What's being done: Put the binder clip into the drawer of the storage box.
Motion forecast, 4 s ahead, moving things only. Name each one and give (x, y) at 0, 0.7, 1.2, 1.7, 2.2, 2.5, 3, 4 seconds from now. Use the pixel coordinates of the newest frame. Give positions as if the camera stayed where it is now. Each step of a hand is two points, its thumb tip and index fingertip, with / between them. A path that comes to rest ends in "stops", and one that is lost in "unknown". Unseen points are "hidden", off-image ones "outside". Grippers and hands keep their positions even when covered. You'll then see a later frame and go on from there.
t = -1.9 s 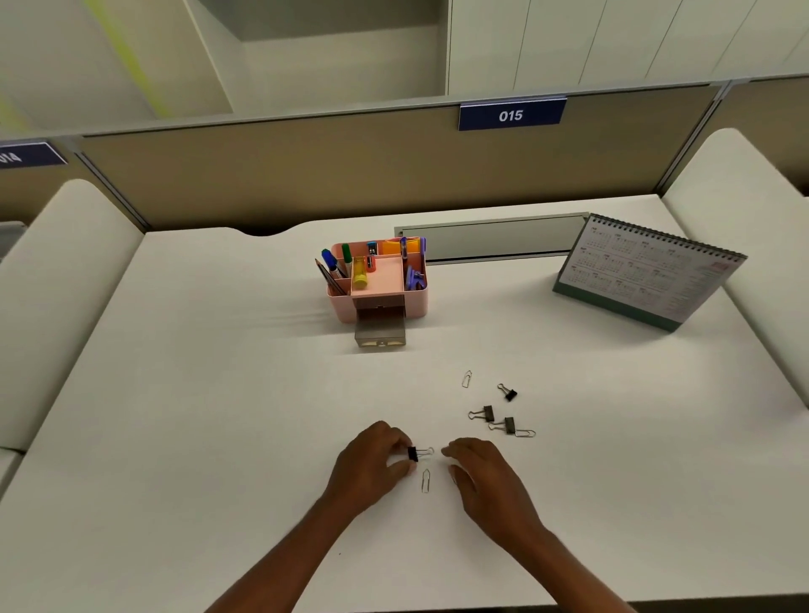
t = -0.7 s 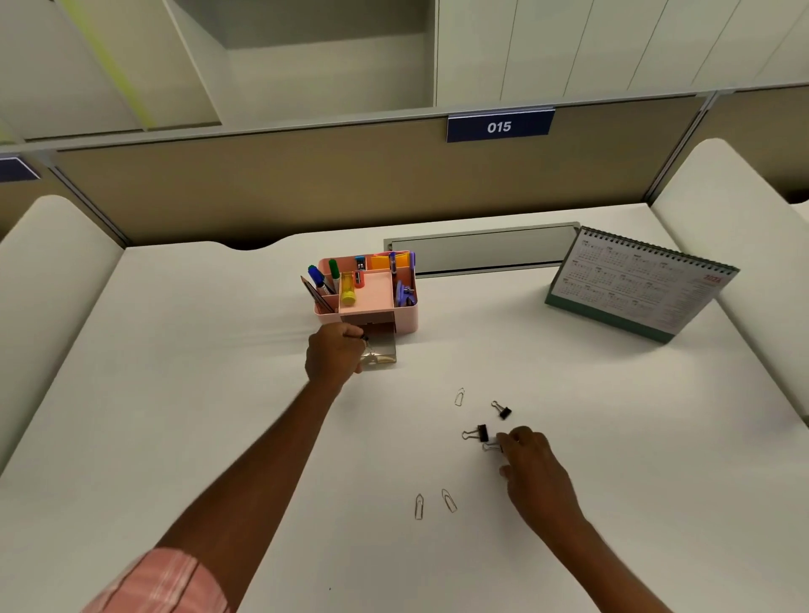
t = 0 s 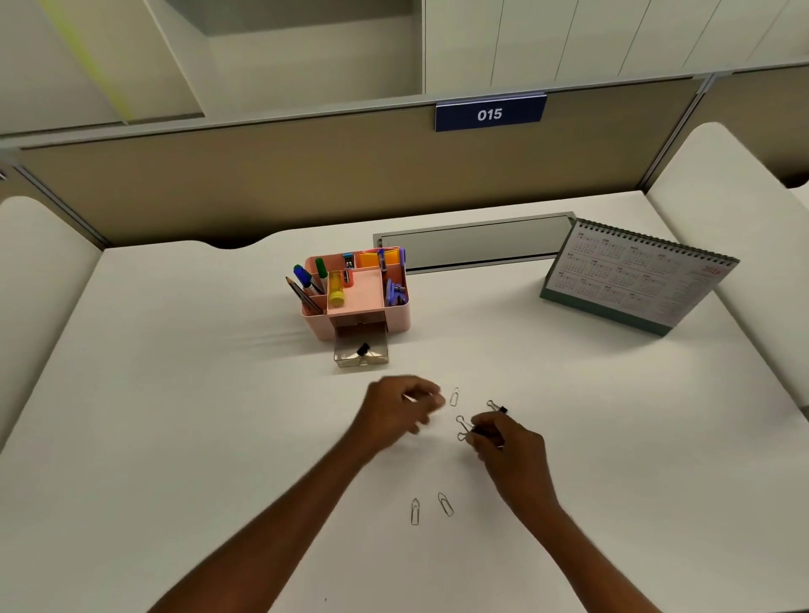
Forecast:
black binder clip: (475, 427) (375, 346) (369, 346) (379, 351) stops
black binder clip: (469, 437) (474, 434) (469, 434) (470, 430) (442, 412) (402, 379) (365, 346) (362, 354)
black binder clip: (499, 408) (499, 408) (499, 408) (499, 408) (499, 408) (498, 410) (496, 413) (452, 414)
left hand: (438, 398)/(436, 392) (366, 348)/(369, 344) (362, 341)/(360, 344) (370, 345)/(372, 349) (429, 400)/(432, 407) (392, 373)/(394, 381) (363, 335)/(359, 339) (439, 398)/(440, 403)
right hand: (470, 439)/(473, 426) (481, 448)/(472, 428) (482, 446)/(475, 440) (474, 441)/(471, 430) (442, 420)/(438, 410) (470, 424)/(469, 406) (504, 428)/(499, 417) (451, 426)/(453, 403)

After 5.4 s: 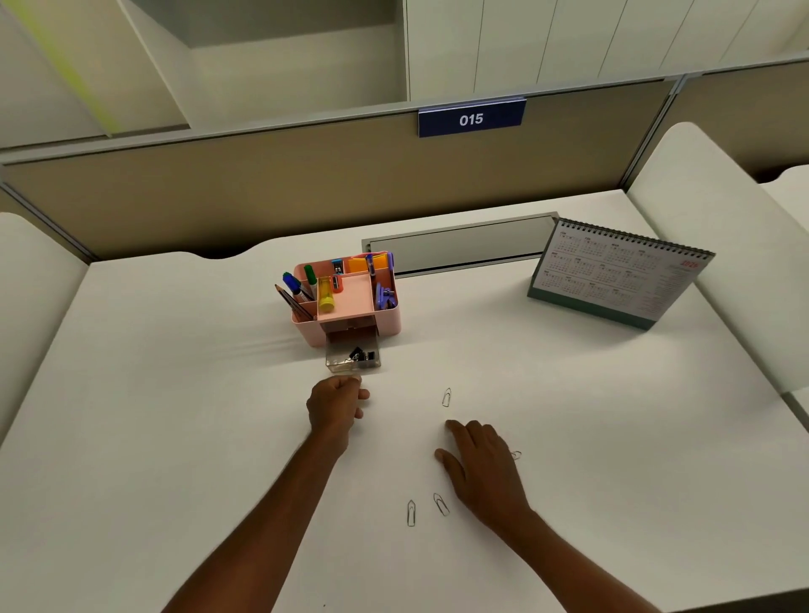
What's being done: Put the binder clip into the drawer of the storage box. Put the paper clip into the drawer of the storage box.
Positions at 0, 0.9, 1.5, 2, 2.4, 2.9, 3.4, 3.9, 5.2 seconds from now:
silver paper clip: (411, 513) (411, 513) (411, 513) (411, 513) (411, 513) (411, 513) (411, 513) (411, 513) (440, 421)
lower translucent plastic drawer: (353, 355) (353, 336) (353, 335) (353, 335) hidden hidden hidden hidden hidden
upper translucent plastic drawer: (349, 325) (349, 325) (349, 324) (349, 325) (350, 330) (349, 329) (351, 333) (349, 339) (359, 343)
left hand: (357, 378)/(362, 384) (358, 352)/(360, 351) (358, 343)/(355, 337) (353, 340)/(361, 329) (351, 345)/(359, 342) (355, 328)/(363, 344) (357, 339)/(366, 355) (352, 347)/(364, 362) (444, 428)/(436, 407)
right hand: (442, 451)/(453, 430) (448, 451)/(453, 433) (448, 451)/(453, 434) (448, 450)/(453, 433) (449, 451)/(454, 434) (448, 451)/(453, 434) (449, 451)/(455, 433) (450, 449)/(456, 432) (460, 499)/(503, 448)

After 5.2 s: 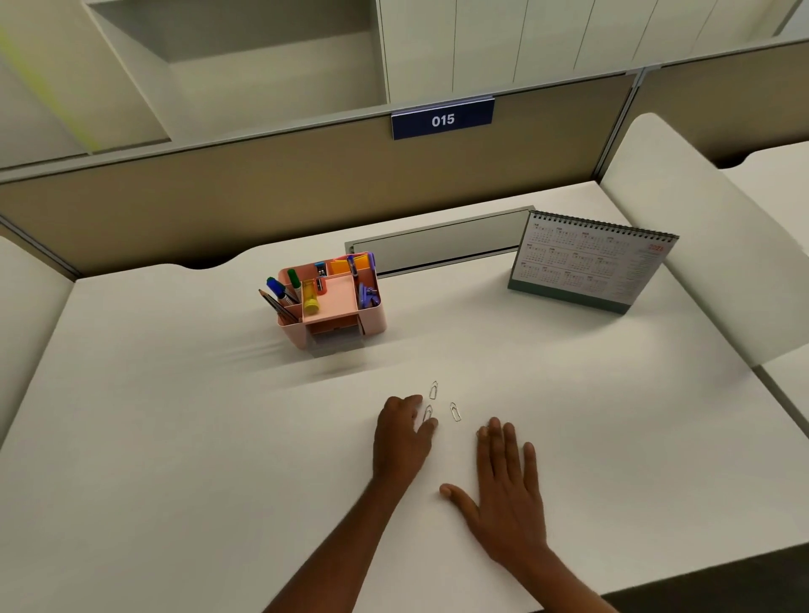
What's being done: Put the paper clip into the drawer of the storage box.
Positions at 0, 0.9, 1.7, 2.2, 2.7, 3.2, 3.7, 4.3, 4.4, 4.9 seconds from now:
silver paper clip: (427, 413) (430, 411) (345, 332) stops
silver paper clip: (431, 492) (431, 492) (444, 407) (442, 411) (441, 411) (441, 410) (441, 409) (440, 408) (440, 410) (408, 377)
silver paper clip: (455, 411) (455, 411) hidden hidden hidden hidden hidden (436, 393) stops
left hand: (431, 419)/(422, 400) (425, 408)/(420, 413) (333, 328)/(334, 334) (344, 324)/(345, 327) (429, 417)/(435, 414) (433, 413)/(436, 410) (436, 408)/(440, 402) (436, 415)/(432, 407) (435, 418)/(432, 413) (399, 381)/(401, 382)
right hand: (449, 486)/(489, 435) (452, 465)/(479, 417) (468, 420)/(457, 407) (488, 427)/(473, 430) (483, 432)/(467, 432) (484, 437)/(471, 437) (462, 418)/(461, 421) (452, 419)/(448, 405) (452, 418)/(450, 414) (462, 397)/(454, 394)

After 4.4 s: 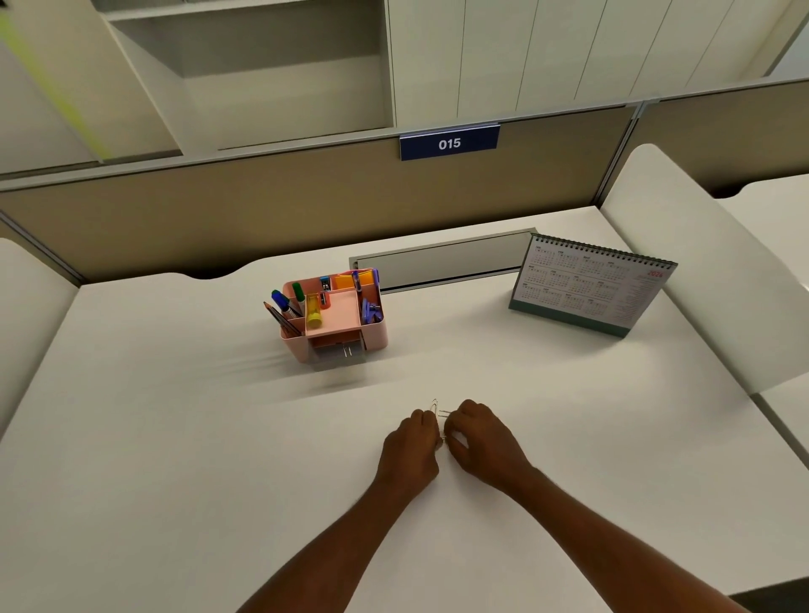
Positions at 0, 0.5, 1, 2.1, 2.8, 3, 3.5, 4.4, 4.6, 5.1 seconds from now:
silver paper clip: (434, 407) (434, 407) (434, 407) hidden hidden hidden (435, 402) (452, 408) (450, 406) (445, 400)
silver paper clip: (440, 428) (408, 394) (338, 347) (336, 354) stops
left hand: (434, 436)/(432, 431) (400, 398)/(401, 399) (332, 347)/(328, 353) (435, 407)/(438, 403) (439, 409)/(431, 411) (430, 422)/(421, 429) (435, 417)/(427, 422) (443, 407)/(434, 407) stops
right hand: (452, 437)/(449, 432) (462, 416)/(454, 412) (478, 441)/(461, 434) (463, 411)/(461, 417) (479, 441)/(467, 436) (475, 435)/(468, 430) (484, 438)/(476, 431) (477, 415)/(458, 404) (466, 419)/(461, 416) (467, 410)/(467, 417)

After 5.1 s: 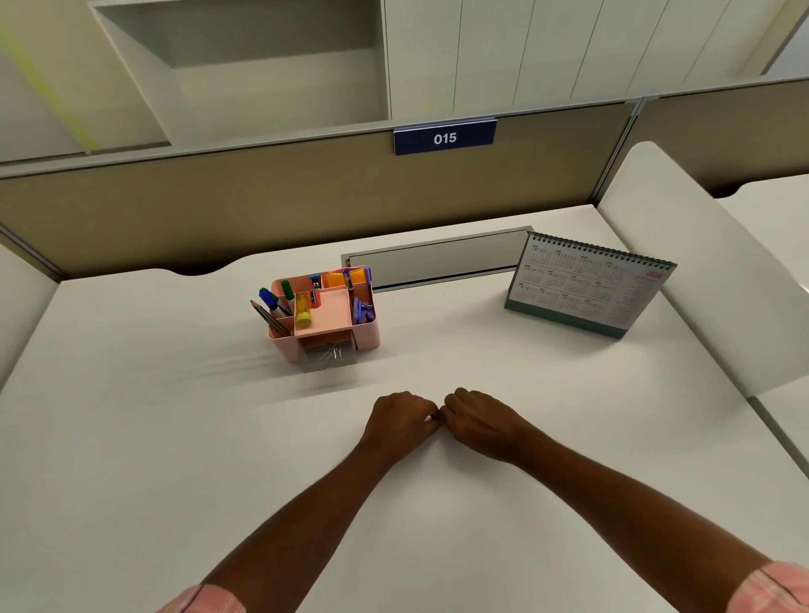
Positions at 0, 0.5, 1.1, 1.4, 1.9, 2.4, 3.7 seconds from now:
silver paper clip: (438, 403) (433, 397) (328, 352) hidden hidden hidden hidden
silver paper clip: hidden hidden hidden hidden (420, 412) (383, 370) hidden
left hand: (439, 411)/(429, 410) (427, 400)/(418, 402) (317, 348)/(317, 356) (346, 361)/(347, 359) (414, 413)/(414, 408) (372, 376)/(371, 377) (360, 381)/(340, 346)
right hand: (461, 413)/(460, 420) (459, 408)/(450, 401) (447, 420)/(442, 418) (450, 410)/(449, 417) (445, 415)/(441, 418) (451, 437)/(455, 398) (448, 436)/(453, 397)

